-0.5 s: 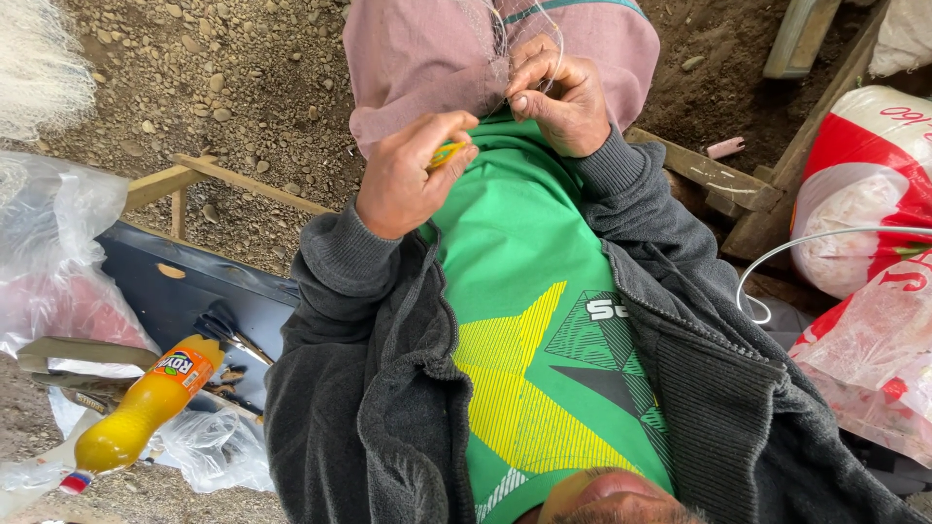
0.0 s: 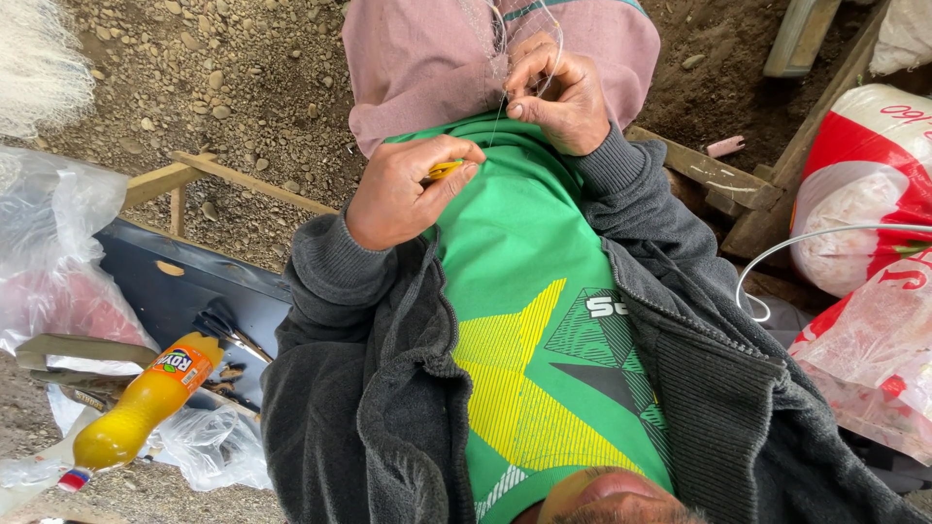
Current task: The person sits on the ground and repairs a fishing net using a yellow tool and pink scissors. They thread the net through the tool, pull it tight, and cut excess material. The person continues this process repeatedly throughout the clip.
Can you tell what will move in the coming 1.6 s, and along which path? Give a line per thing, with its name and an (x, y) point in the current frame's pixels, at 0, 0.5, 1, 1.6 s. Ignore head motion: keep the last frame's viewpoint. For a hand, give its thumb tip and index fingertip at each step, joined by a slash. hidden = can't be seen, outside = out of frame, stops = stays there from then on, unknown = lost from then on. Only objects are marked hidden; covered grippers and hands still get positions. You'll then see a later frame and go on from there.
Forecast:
yellow netting needle: (441, 170) (417, 167) (393, 153) (354, 131)
left hand: (474, 165)/(478, 157) (463, 166)/(472, 166) (433, 141)/(451, 143) (390, 109)/(403, 89)
right hand: (505, 108)/(510, 86) (502, 105)/(505, 92) (495, 108)/(500, 100) (493, 110)/(499, 106)

